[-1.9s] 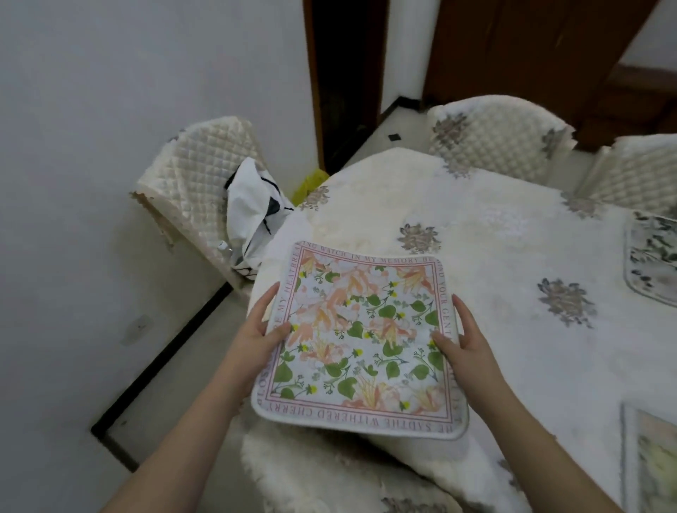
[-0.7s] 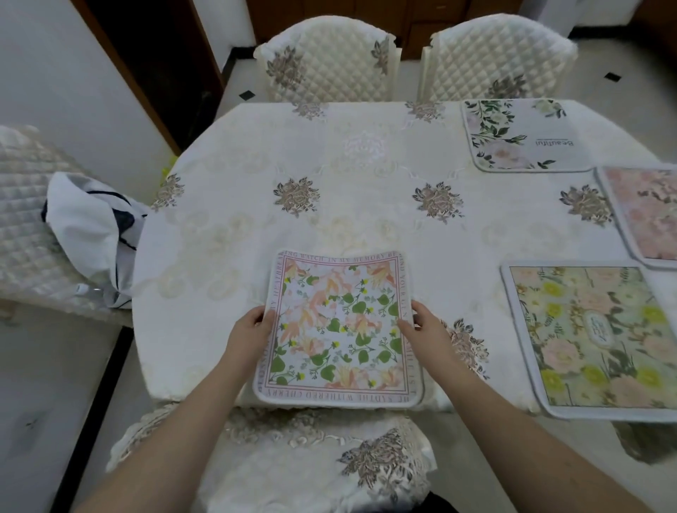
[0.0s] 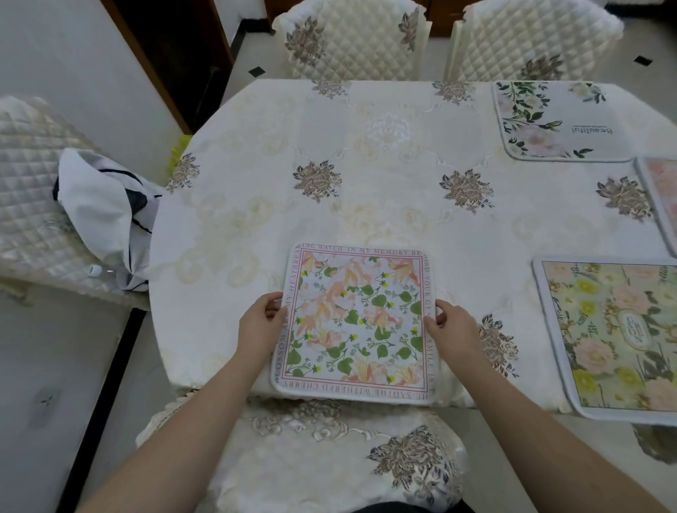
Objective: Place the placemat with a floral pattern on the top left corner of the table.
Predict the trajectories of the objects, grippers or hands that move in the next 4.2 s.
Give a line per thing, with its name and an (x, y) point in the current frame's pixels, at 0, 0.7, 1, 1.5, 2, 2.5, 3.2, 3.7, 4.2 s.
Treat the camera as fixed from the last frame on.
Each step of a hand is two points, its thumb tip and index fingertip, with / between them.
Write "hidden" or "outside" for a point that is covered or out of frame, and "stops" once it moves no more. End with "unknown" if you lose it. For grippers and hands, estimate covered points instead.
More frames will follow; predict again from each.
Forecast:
left hand: (285, 308)/(285, 296) (346, 271)/(347, 249) (350, 275)/(350, 252) (338, 277)/(328, 245) (296, 278)/(287, 252) (347, 319)/(345, 293) (314, 325)/(319, 296) (343, 334)/(342, 300) (350, 344)/(342, 314)
right hand: (426, 316)/(426, 312) (365, 263)/(369, 244) (359, 273)/(363, 253) (379, 274)/(383, 251) (417, 279)/(430, 256) (356, 320)/(362, 301) (405, 324)/(409, 297) (366, 337)/(365, 304) (355, 352)/(356, 323)

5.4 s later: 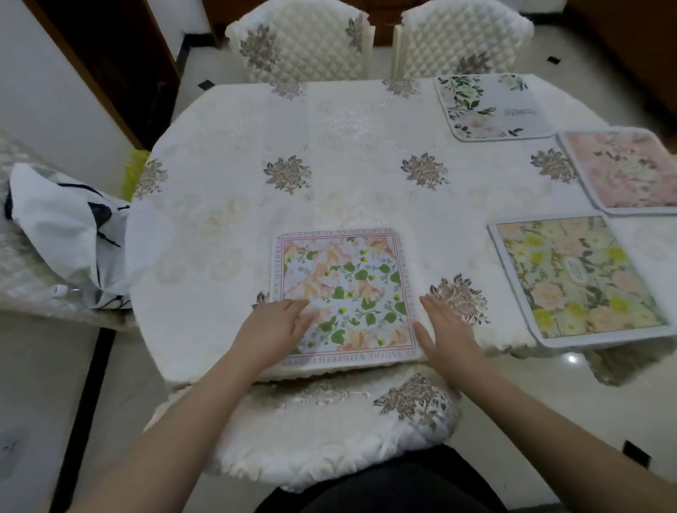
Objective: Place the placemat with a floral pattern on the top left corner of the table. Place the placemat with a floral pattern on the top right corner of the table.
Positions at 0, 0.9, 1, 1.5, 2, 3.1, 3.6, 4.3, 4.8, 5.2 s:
left hand: (315, 311)/(308, 293) (550, 335)/(545, 286) (596, 340)/(578, 286) outside outside outside outside outside outside outside
right hand: (415, 321)/(422, 296) (614, 369)/(625, 339) (638, 371)/(651, 342) outside outside outside outside outside outside outside

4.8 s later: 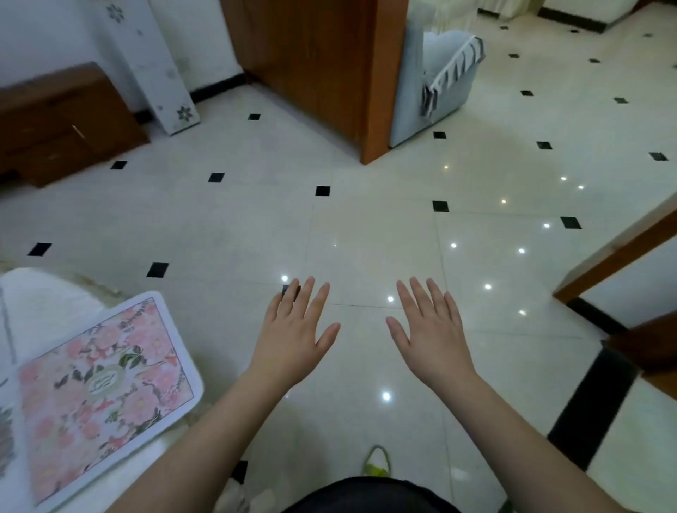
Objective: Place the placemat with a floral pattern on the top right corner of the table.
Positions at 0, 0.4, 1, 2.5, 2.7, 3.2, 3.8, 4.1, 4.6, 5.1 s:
left hand: (334, 318)/(320, 287) (265, 289)/(246, 268) (137, 279)/(116, 266) (52, 384)/(14, 424) (74, 402)/(38, 439) (78, 391)/(63, 426) (81, 403)/(68, 432) (99, 411)/(72, 440) (120, 415)/(91, 457) (112, 427)/(81, 476)
right hand: (393, 316)/(402, 283) (322, 267)/(325, 239) (187, 242)/(192, 223) (40, 340)/(1, 359) (48, 360)/(14, 379) (77, 354)/(56, 371) (63, 362)/(39, 380) (78, 360)/(53, 379) (93, 337)/(69, 344) (76, 326)/(59, 331)

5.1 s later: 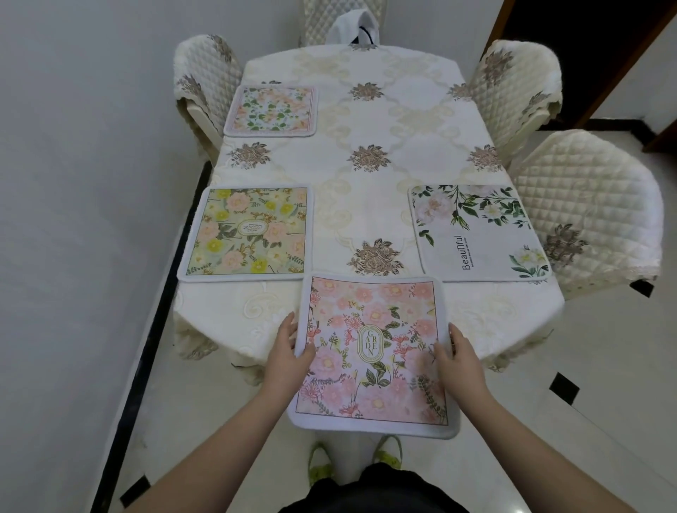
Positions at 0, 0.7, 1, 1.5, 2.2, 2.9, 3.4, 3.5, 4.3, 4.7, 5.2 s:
pink floral placemat with white border: (371, 348) (399, 346) (472, 368) outside outside outside outside outside outside outside outside
left hand: (312, 343)/(295, 313) (328, 329)/(323, 290) (403, 328)/(396, 285) (628, 424)/(627, 369) outside outside outside outside outside outside outside
right hand: (436, 342)/(444, 324) (479, 363)/(495, 333) (577, 414)/(599, 385) outside outside outside outside outside outside outside outside

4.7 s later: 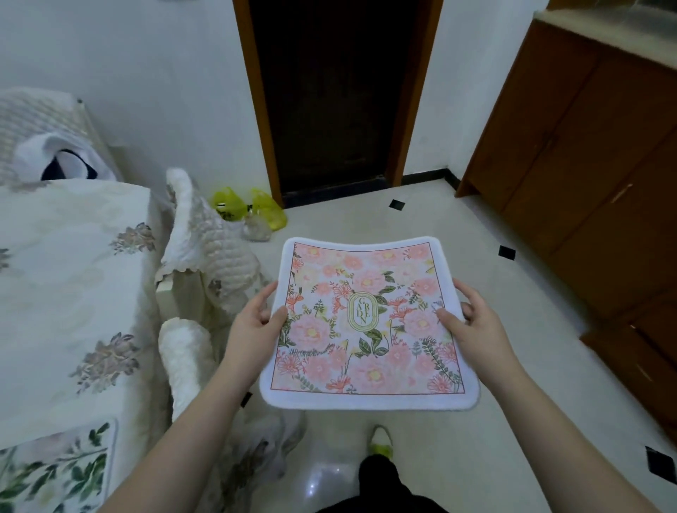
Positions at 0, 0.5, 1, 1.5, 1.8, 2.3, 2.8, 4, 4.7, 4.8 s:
pink floral placemat with white border: (364, 316) (358, 235) (307, 200) (260, 170) (259, 154) (251, 128) (216, 122) (140, 116) (92, 161) (89, 169)
left hand: (284, 308)/(278, 280) (295, 232)/(282, 212) (248, 203)/(236, 187) (201, 170)/(191, 156) (207, 152)/(197, 139) (207, 128)/(195, 117) (174, 125)/(161, 117) (110, 120)/(93, 119) (67, 177)/(44, 177) (65, 184)/(41, 185)
right hand: (439, 310)/(448, 280) (415, 218)/(417, 195) (355, 180)/(356, 162) (304, 151)/(303, 132) (297, 137)/(297, 122) (283, 110)/(282, 98) (244, 102)/(242, 92) (157, 97)/(145, 90) (100, 134)/(86, 135) (98, 141)/(83, 142)

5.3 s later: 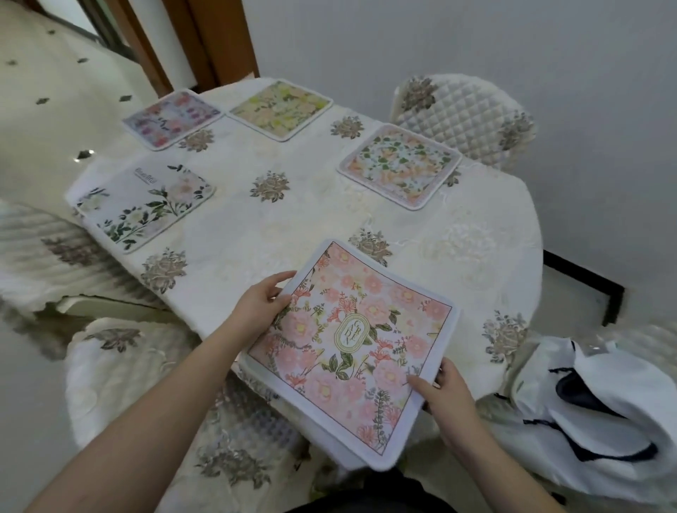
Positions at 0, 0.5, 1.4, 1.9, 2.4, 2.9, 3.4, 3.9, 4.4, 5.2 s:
pink floral placemat with white border: (351, 338) (323, 321) (258, 290) (268, 291) stops
left hand: (293, 292)/(298, 270) (264, 282)/(258, 272) (206, 255)/(211, 249) (215, 258)/(220, 254) (219, 258)/(224, 250) (225, 266)/(218, 255) (228, 276)/(213, 262) (212, 289)/(188, 276) (218, 285)/(200, 277) (245, 313)/(220, 298)
right hand: (409, 376)/(418, 357) (373, 352)/(373, 334) (297, 315)/(296, 315) (310, 316)/(313, 320) (316, 306)/(334, 326) (240, 262)/(238, 252) (233, 270)/(228, 255) (258, 244)/(260, 224) (263, 257)/(260, 240) (285, 269)/(279, 253)

